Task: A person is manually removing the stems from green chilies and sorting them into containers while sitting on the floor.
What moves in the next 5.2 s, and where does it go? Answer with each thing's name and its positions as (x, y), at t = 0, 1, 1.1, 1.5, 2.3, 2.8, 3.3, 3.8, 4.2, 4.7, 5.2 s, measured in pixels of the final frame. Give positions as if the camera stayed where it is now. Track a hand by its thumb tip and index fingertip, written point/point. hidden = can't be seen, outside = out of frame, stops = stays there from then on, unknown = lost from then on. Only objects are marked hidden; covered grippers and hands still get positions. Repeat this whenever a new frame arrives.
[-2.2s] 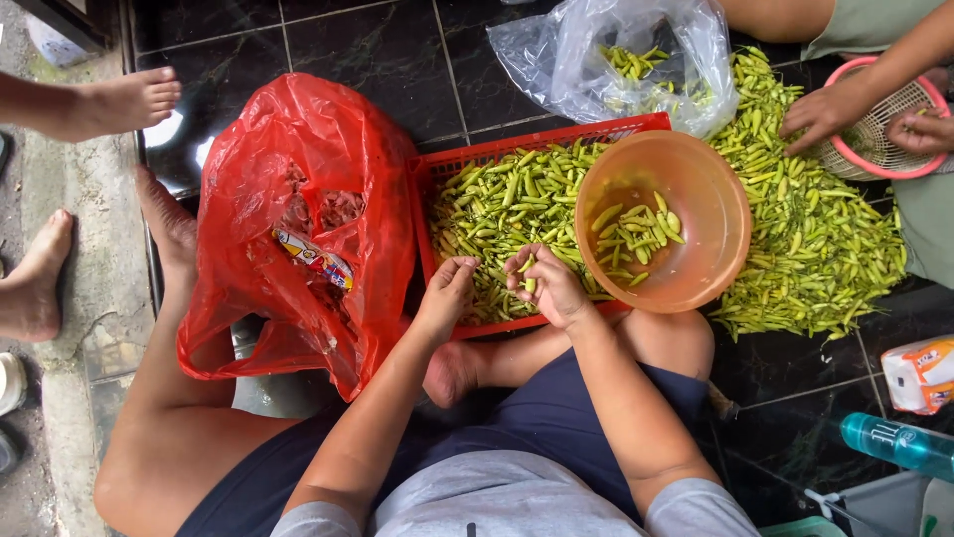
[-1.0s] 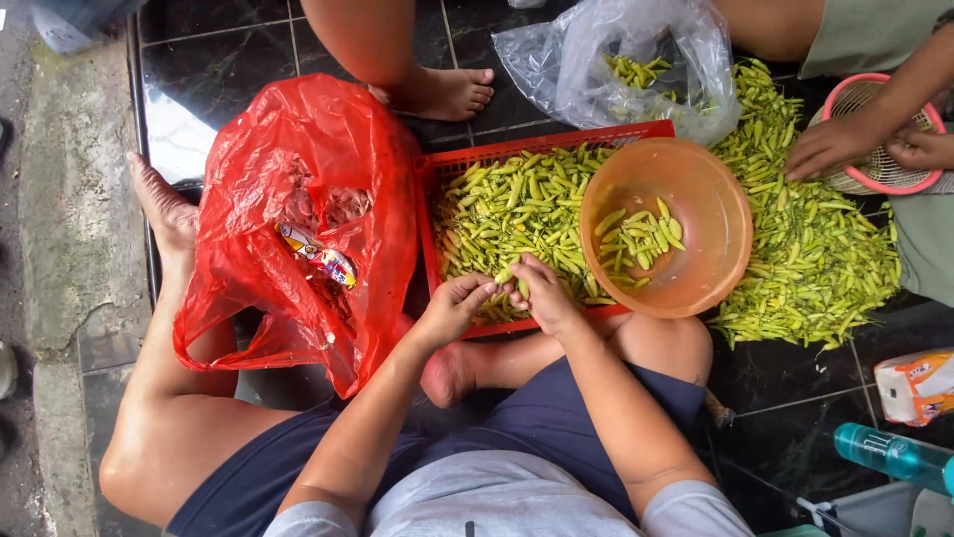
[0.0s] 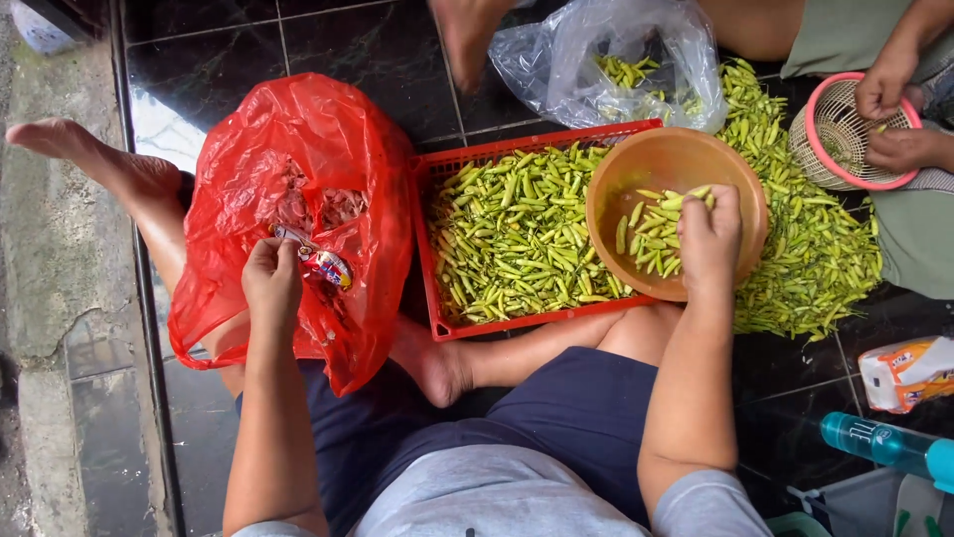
few green chilies: hidden hidden (511, 290) (510, 284) (501, 312) (614, 240) hidden hidden hidden hidden hidden
plump green chili: hidden hidden hidden hidden hidden (498, 316) (489, 303) (583, 253) hidden hidden hidden
left hand: (292, 243)/(298, 246) (471, 286)/(474, 264) (498, 295)/(495, 278) (499, 293)/(498, 297) (489, 295)/(492, 301) (485, 291)/(489, 301) (478, 287)/(482, 305) (400, 277)/(409, 288) (322, 261)/(312, 265) (403, 280)/(403, 260) (492, 303)/(496, 305)
right hand: (684, 200)/(692, 196) (520, 286)/(523, 274) (518, 290)/(519, 279) (516, 290)/(516, 280) (508, 304)/(502, 301) (621, 247)/(616, 239) (488, 312)/(491, 299) (588, 257)/(592, 246) (550, 256)/(549, 251) (507, 288)/(506, 269) (496, 290)/(498, 280)

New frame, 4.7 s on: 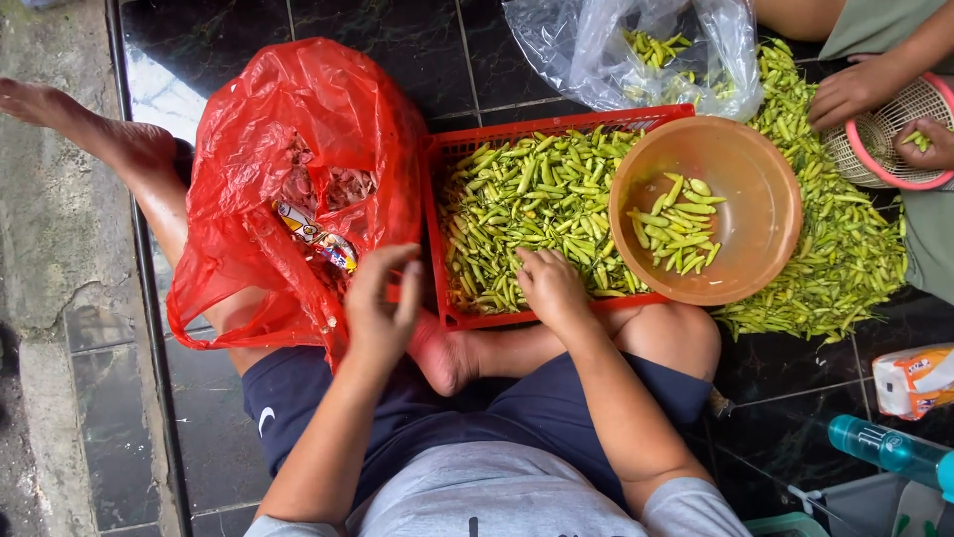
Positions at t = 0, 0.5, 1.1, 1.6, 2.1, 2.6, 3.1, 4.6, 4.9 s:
red plastic crate of chilies: (563, 218) (563, 218) (563, 218) (563, 218) (563, 218) (563, 218) (563, 218) (557, 228) (533, 221)
orange plastic bowl: (705, 210) (705, 210) (705, 210) (705, 210) (705, 210) (705, 210) (705, 210) (699, 226) (664, 212)
red plastic bag: (301, 201) (301, 201) (301, 201) (301, 201) (301, 201) (301, 201) (301, 201) (301, 201) (270, 237)
small green chili: hidden (519, 274) (547, 256) hidden hidden hidden hidden hidden hidden
left hand: (418, 265)/(419, 245) (507, 291)/(510, 293) (481, 288)/(485, 286) (314, 256)/(311, 250) (464, 275)/(460, 260) (484, 280)/(482, 283) (471, 287)/(475, 290) (445, 233)/(419, 221) (419, 219)/(395, 208)
right hand: (520, 275)/(520, 254) (512, 278)/(514, 268) (536, 262)/(538, 247) (572, 238)/(580, 231) (500, 289)/(504, 270) (495, 283)/(501, 276) (520, 279)/(514, 277) (583, 318)/(647, 308) (554, 317)/(609, 289)

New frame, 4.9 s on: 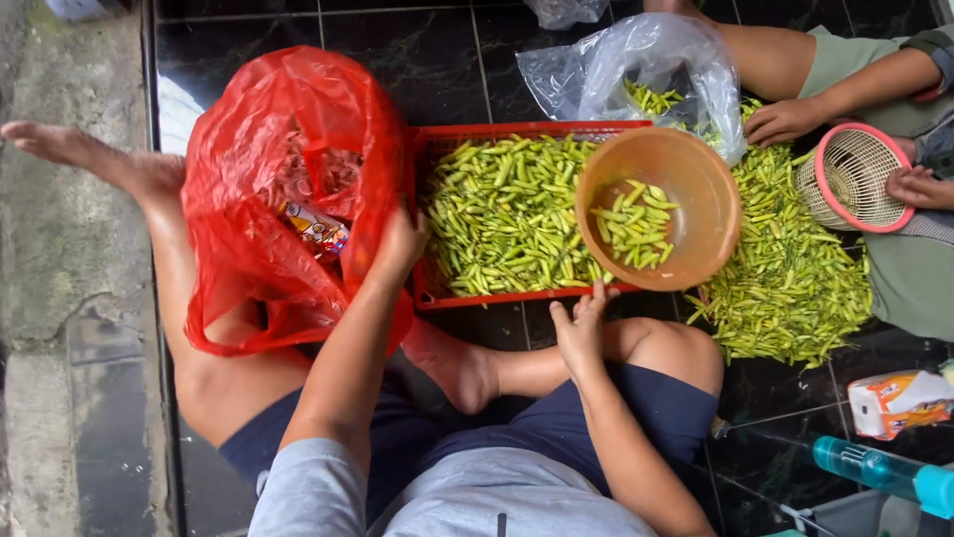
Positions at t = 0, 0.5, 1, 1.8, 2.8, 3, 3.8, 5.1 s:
red plastic crate of chilies: (537, 213) (498, 169) (494, 158) (488, 171) (506, 200) (497, 196) (484, 217) (473, 220)
orange plastic bowl: (657, 207) (604, 153) (599, 140) (572, 158) (605, 199) (621, 194) (570, 193) (358, 177)
red plastic bag: (295, 198) (259, 172) (262, 172) (235, 146) stops
left hand: (428, 211)/(406, 201) (419, 175)/(396, 151) (470, 228)/(441, 208) (466, 239)/(446, 223) (475, 283)/(446, 279) (467, 285)/(442, 283) (463, 288)/(434, 288) (460, 270)/(449, 268)
right hand: (554, 301)/(605, 280) (499, 267)/(533, 227) (498, 264)/(525, 219) (546, 255)/(538, 232) (525, 285)/(533, 269) (531, 290)/(542, 270) (558, 275)/(547, 264) (503, 247)/(504, 243)

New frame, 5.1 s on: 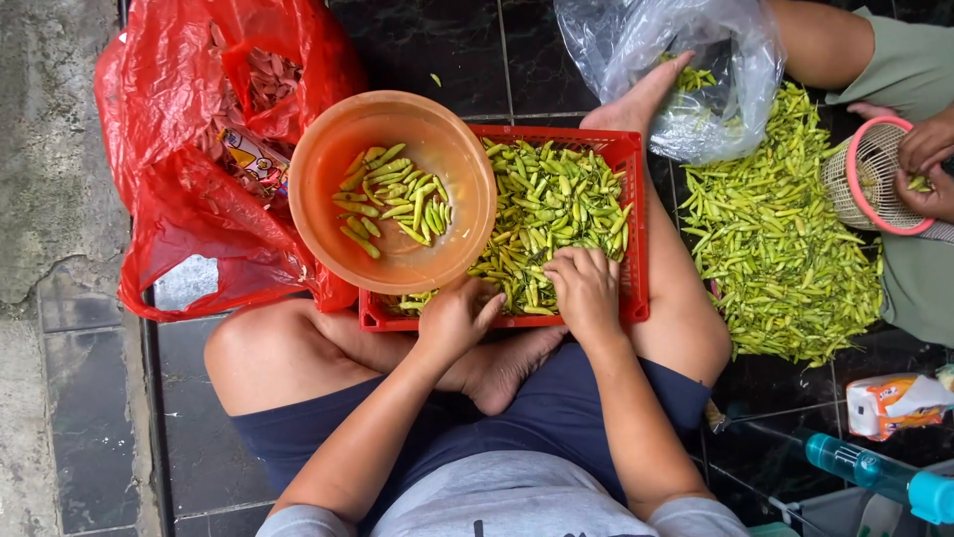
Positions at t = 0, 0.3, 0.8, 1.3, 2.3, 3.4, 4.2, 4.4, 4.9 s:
small wrapped brown snack: (714, 416) (706, 402) (687, 370) (657, 318) (529, 321) stops
left hand: (503, 305)/(489, 298) (517, 303)/(513, 284) (519, 311)/(512, 296) (583, 339)/(591, 311) (532, 335)/(512, 329) (530, 335)/(507, 323) (528, 324)/(516, 327) (522, 333)/(508, 327) (521, 343)/(510, 309)
right hand: (544, 275)/(546, 270) (669, 289)/(687, 273) (718, 394)/(715, 391) (633, 328)/(647, 317) (546, 283)/(528, 291) (538, 286)/(523, 294) (536, 286)/(522, 294) (539, 284)/(527, 293) (535, 288)/(519, 293)

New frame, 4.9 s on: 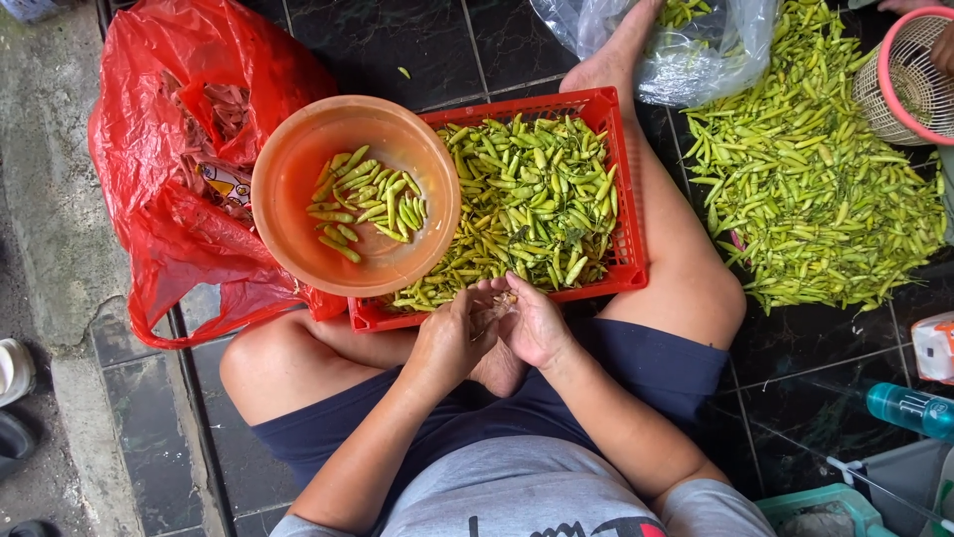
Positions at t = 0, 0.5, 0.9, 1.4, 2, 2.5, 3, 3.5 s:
small wrapped brown snack: (502, 303) (505, 300) (535, 362) hidden hidden hidden hidden hidden
thin green chili: hidden hidden hidden hidden hidden hidden (492, 241) (483, 262)
left hand: (497, 330)/(482, 298) (489, 318)/(482, 318) (496, 372)/(498, 366) (491, 364)/(493, 341) (490, 360)/(492, 340) (498, 371)/(488, 345) (472, 270)/(478, 256) (463, 248)/(476, 237)
right hand: (512, 271)/(495, 279) (514, 268)/(496, 275) (584, 222)/(491, 241) (701, 124)/(664, 79) (644, 245)/(646, 230) (600, 177)/(590, 166) (500, 240)/(502, 209) (478, 265)/(480, 254)

